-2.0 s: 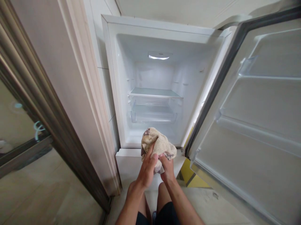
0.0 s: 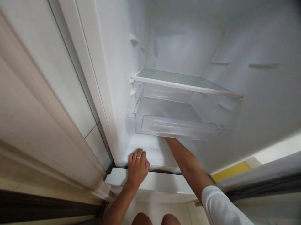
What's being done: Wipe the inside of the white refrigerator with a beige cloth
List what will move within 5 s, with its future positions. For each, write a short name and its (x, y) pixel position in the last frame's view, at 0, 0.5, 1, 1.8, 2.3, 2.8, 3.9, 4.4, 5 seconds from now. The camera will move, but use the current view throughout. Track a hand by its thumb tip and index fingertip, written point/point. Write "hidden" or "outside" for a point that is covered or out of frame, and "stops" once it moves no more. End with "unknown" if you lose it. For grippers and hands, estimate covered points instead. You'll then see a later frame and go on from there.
beige patterned cloth: hidden (143, 136) (156, 144) (179, 138) (160, 137) (141, 135) (179, 140) (162, 138) (140, 137)
left hand: (145, 158)/(146, 152) (143, 158)/(145, 151) (138, 169)/(140, 171) (135, 175)/(135, 178) (136, 177)/(135, 180) (135, 177)/(135, 178) stops

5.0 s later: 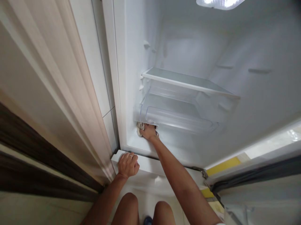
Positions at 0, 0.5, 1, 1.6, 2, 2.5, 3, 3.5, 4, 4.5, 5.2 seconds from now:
beige patterned cloth: (143, 129) (144, 135) (145, 139) (145, 144) (145, 144) (145, 145) (145, 145) (145, 146) (144, 145) (146, 145) (155, 155)
left hand: (135, 161)/(136, 161) (135, 159)/(135, 160) (136, 158)/(136, 156) (135, 159)/(136, 158) (135, 160)/(136, 158) (136, 161)/(137, 158) (136, 162)/(137, 159) (134, 161)/(135, 158) (132, 160)/(132, 158) (132, 161)/(134, 162) (158, 187)/(143, 152)
right hand: (141, 129)/(143, 125) (138, 143)/(141, 137) (138, 152)/(141, 142) (142, 156)/(143, 149) (141, 157)/(143, 150) (140, 157)/(143, 149) (141, 158)/(143, 150) (142, 159)/(143, 150) (142, 160)/(141, 151) (145, 159)/(145, 149) (151, 174)/(157, 155)

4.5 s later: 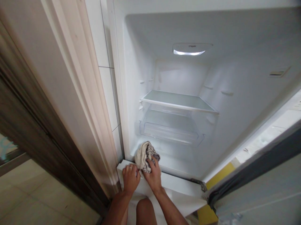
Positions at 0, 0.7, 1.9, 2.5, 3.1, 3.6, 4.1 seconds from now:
beige patterned cloth: (146, 156) (145, 159) (159, 128) (194, 130) (184, 125) (161, 125) (165, 127)
left hand: (135, 170)/(137, 171) (144, 180)/(138, 158) (163, 137)/(160, 127) (191, 136)/(191, 125) (173, 117)/(180, 116) (154, 124)/(154, 117) (164, 133)/(167, 125)
right hand: (145, 168)/(145, 159) (142, 174)/(147, 159) (189, 153)/(194, 152) (184, 146)/(185, 144) (185, 140)/(181, 143) (186, 139)/(182, 142) (185, 144)/(178, 146)

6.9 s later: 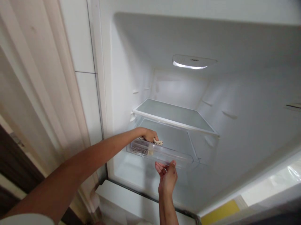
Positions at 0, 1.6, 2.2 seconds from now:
beige patterned cloth: (146, 146) (140, 123) (139, 125)
left hand: (151, 144)/(157, 146) (154, 130)/(154, 128) (147, 135)/(151, 128)

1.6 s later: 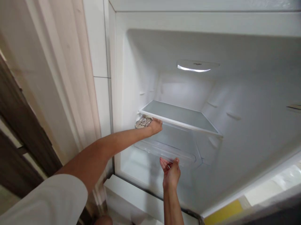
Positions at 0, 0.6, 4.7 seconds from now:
beige patterned cloth: (145, 123) (144, 125) (197, 150)
left hand: (158, 130)/(158, 128) (152, 134)/(155, 128) (207, 146)/(206, 140)
right hand: (177, 157)/(171, 160) (177, 156)/(171, 160) (197, 174)/(191, 174)

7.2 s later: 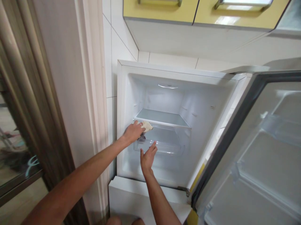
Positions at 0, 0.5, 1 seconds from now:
beige patterned cloth: (144, 129) (137, 156) (126, 160)
left hand: (140, 131)/(144, 131) (118, 147)/(129, 139) (116, 162)/(125, 155)
right hand: (143, 148)/(155, 142) (148, 156)/(151, 150) (151, 182)/(139, 178)

